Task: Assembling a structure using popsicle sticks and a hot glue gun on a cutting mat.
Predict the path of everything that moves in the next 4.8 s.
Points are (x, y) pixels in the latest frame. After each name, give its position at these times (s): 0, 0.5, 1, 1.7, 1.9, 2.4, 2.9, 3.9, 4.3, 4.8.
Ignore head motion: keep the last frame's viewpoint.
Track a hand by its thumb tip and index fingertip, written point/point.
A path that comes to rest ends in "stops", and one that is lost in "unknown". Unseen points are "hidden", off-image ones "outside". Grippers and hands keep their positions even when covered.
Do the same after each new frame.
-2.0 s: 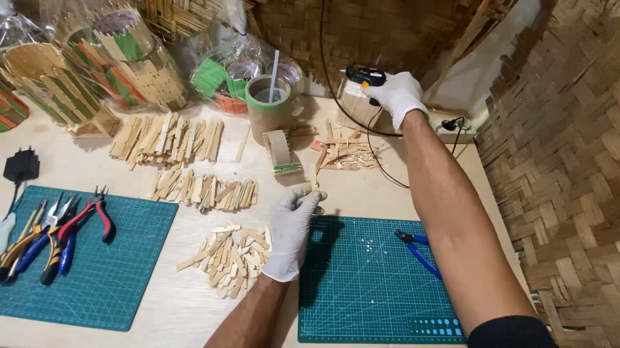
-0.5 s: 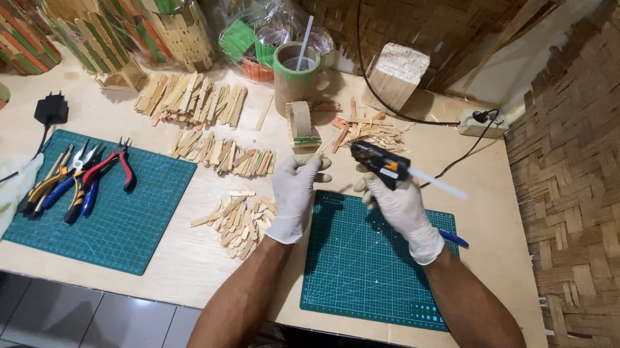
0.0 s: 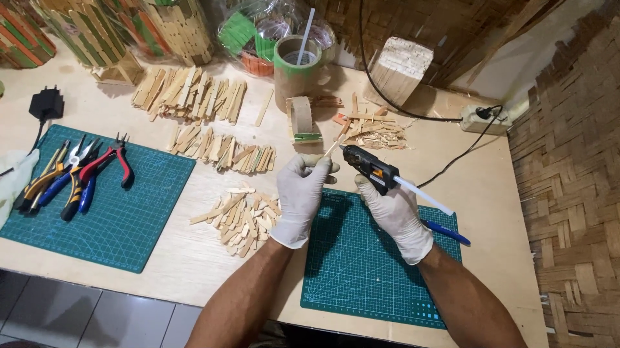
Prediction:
black hot glue gun: (371, 167) (370, 167) (368, 167) (414, 97) (426, 62) (408, 53) (417, 62) stops
plain popsicle stick strip: (332, 148) (332, 150) (332, 150) (317, 145) (316, 141) (316, 138) (327, 143) (364, 168) (371, 188) (519, 163)
left hand: (332, 156)/(328, 160) (333, 157)/(330, 160) (333, 158)/(330, 161) (319, 151)/(319, 154) (316, 150)/(315, 153) (312, 148)/(314, 147) (325, 153)/(323, 161) (352, 176)/(353, 184) (366, 189)/(370, 182) (313, 154)/(294, 123)
right hand: (355, 172)/(363, 187) (351, 172)/(362, 187) (346, 176)/(362, 188) (396, 102)/(415, 99) (413, 79)/(438, 67) (393, 57)/(425, 55) (339, 152)/(332, 154) (363, 178)/(362, 179) (376, 189)/(379, 190) (511, 152)/(522, 164)

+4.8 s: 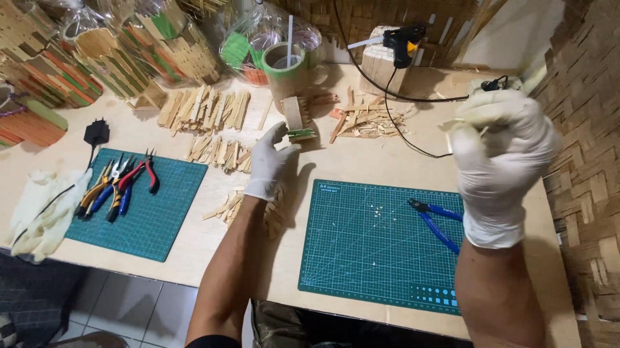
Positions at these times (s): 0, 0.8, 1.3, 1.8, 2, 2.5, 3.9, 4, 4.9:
cardboard ring covered with sticks: (296, 119) (296, 120) (296, 120) (298, 119) (297, 121) (301, 136) (330, 133) stops
plain popsicle stick strip: (457, 124) (539, 128) (543, 125) (518, 129) (509, 130) (445, 145) (349, 146) (346, 150) (337, 149)
left hand: (301, 146)/(284, 121) (301, 137)/(297, 129) (304, 142)/(301, 130) (285, 102)/(289, 108) (290, 109)/(291, 111) (304, 150)/(308, 145) (337, 156)/(332, 131) (339, 155)/(334, 129) (317, 151)/(330, 129)
right hand: (450, 115)/(458, 125) (556, 126)/(549, 132) (560, 126)/(559, 133) (537, 127)/(547, 135) (527, 128)/(539, 135) (453, 124)/(471, 118) (358, 140)/(368, 127) (356, 142)/(366, 129) (346, 140)/(356, 133)

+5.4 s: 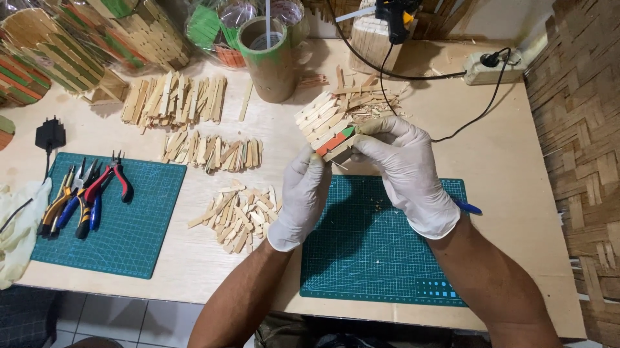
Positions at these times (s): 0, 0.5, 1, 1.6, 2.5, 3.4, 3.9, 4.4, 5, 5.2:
left hand: (318, 153)/(327, 125) (320, 156)/(328, 127) (332, 154)/(326, 133) (331, 152)/(327, 139) (328, 151)/(324, 136) (335, 166)/(329, 129) (338, 161)/(341, 134) (339, 157)/(340, 134) (342, 161)/(343, 131) (321, 153)/(328, 125)
right hand: (345, 140)/(356, 129) (345, 138)/(358, 129) (338, 145)/(348, 135) (331, 150)/(341, 139) (329, 149)/(341, 140) (338, 149)/(349, 128) (340, 149)/(336, 143) (343, 148)/(341, 146) (351, 139)/(344, 141) (339, 153)/(335, 144)

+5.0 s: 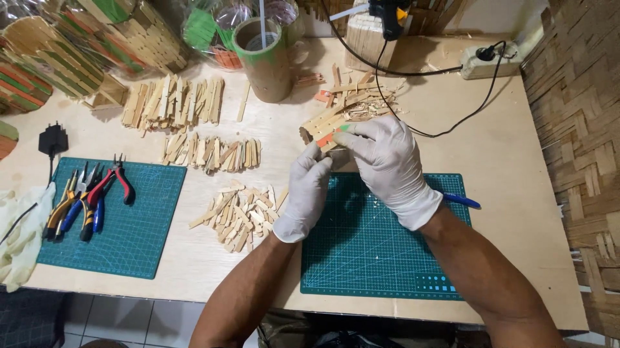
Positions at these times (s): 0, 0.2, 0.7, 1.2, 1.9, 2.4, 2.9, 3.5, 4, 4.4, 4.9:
cardboard ring covered with sticks: (325, 133) (321, 131) (312, 129) (282, 131) (301, 129) (183, 123) (90, 158) (67, 171) (90, 160) (112, 155) (118, 151)
plain popsicle stick strip: (329, 146) (324, 142) (317, 133) (286, 130) (313, 135) (179, 114) (78, 156) (53, 170) (81, 159) (104, 150) (110, 147)
left hand: (338, 158)/(339, 129) (317, 150)/(324, 123) (306, 142)/(310, 117) (266, 129)/(280, 142) (293, 139)/(296, 116) (206, 127)/(187, 106) (107, 156)/(81, 146) (70, 175)/(53, 161) (99, 168)/(86, 152) (118, 162)/(111, 144) (123, 160)/(118, 143)
right hand: (346, 136)/(340, 139) (334, 150)/(330, 141) (322, 167)/(321, 165) (327, 162)/(330, 158) (310, 168)/(316, 165) (317, 173)/(323, 172) (261, 201)/(250, 191) (204, 226)/(201, 217) (249, 167)/(241, 162) (242, 179)/(242, 142) (254, 174)/(242, 144)

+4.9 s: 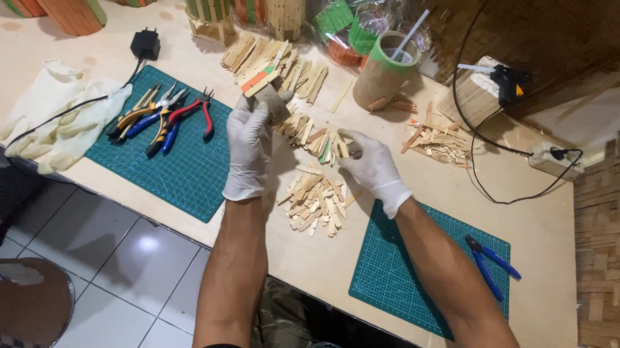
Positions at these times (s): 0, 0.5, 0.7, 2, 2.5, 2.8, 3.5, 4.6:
cardboard ring covered with sticks: (265, 90) (286, 91) (292, 91) (277, 95) (283, 97) (290, 98) (288, 104) (287, 98)
plain popsicle stick strip: (262, 83) (272, 87) (274, 87) (264, 85) (267, 85) (272, 85) (273, 87) (260, 83)
short tan popsicle stick piece: (351, 200) (351, 200) (351, 200) hidden (343, 200) (345, 229) (339, 218) (357, 197)
left hand: (268, 100)/(266, 82) (280, 107)/(279, 88) (279, 106)/(279, 89) (262, 101)/(271, 88) (267, 104)/(275, 83) (280, 111)/(275, 79) (277, 111)/(277, 85) (266, 103)/(267, 80)
right hand: (337, 165)/(337, 133) (351, 163)/(355, 132) (352, 157)/(352, 135) (312, 198)/(312, 184) (341, 189)/(340, 187) (342, 219)/(338, 217) (339, 202)/(334, 203) (367, 197)/(361, 196)

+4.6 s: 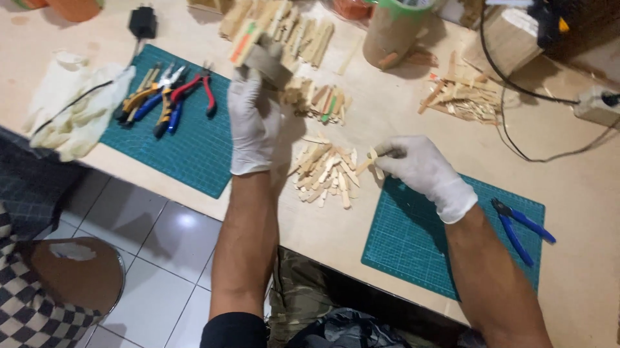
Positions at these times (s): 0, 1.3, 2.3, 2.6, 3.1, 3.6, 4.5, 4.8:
cardboard ring covered with sticks: (258, 56) (411, 108) (396, 110) (491, 132) stops
short tan popsicle stick piece: (366, 163) (419, 152) (430, 157) (428, 160) (406, 165) (411, 172) stops
short pale popsicle stick piece: (376, 164) (435, 163) (449, 169) (447, 177) (441, 182) (448, 178) (419, 165) (423, 166)
left hand: (256, 69)/(255, 42) (371, 95)/(374, 81) (362, 123)/(354, 109) (406, 150)/(387, 123) (432, 170)/(423, 156) (426, 172)/(421, 166) (421, 174)/(413, 162) (428, 171)/(420, 155)
right hand: (375, 163)/(369, 162) (428, 172)/(426, 168) (439, 179)/(438, 174) (440, 184)/(436, 177) (429, 186)/(429, 167) (462, 166)/(457, 164) (428, 178)/(434, 167) (426, 178)/(432, 167)

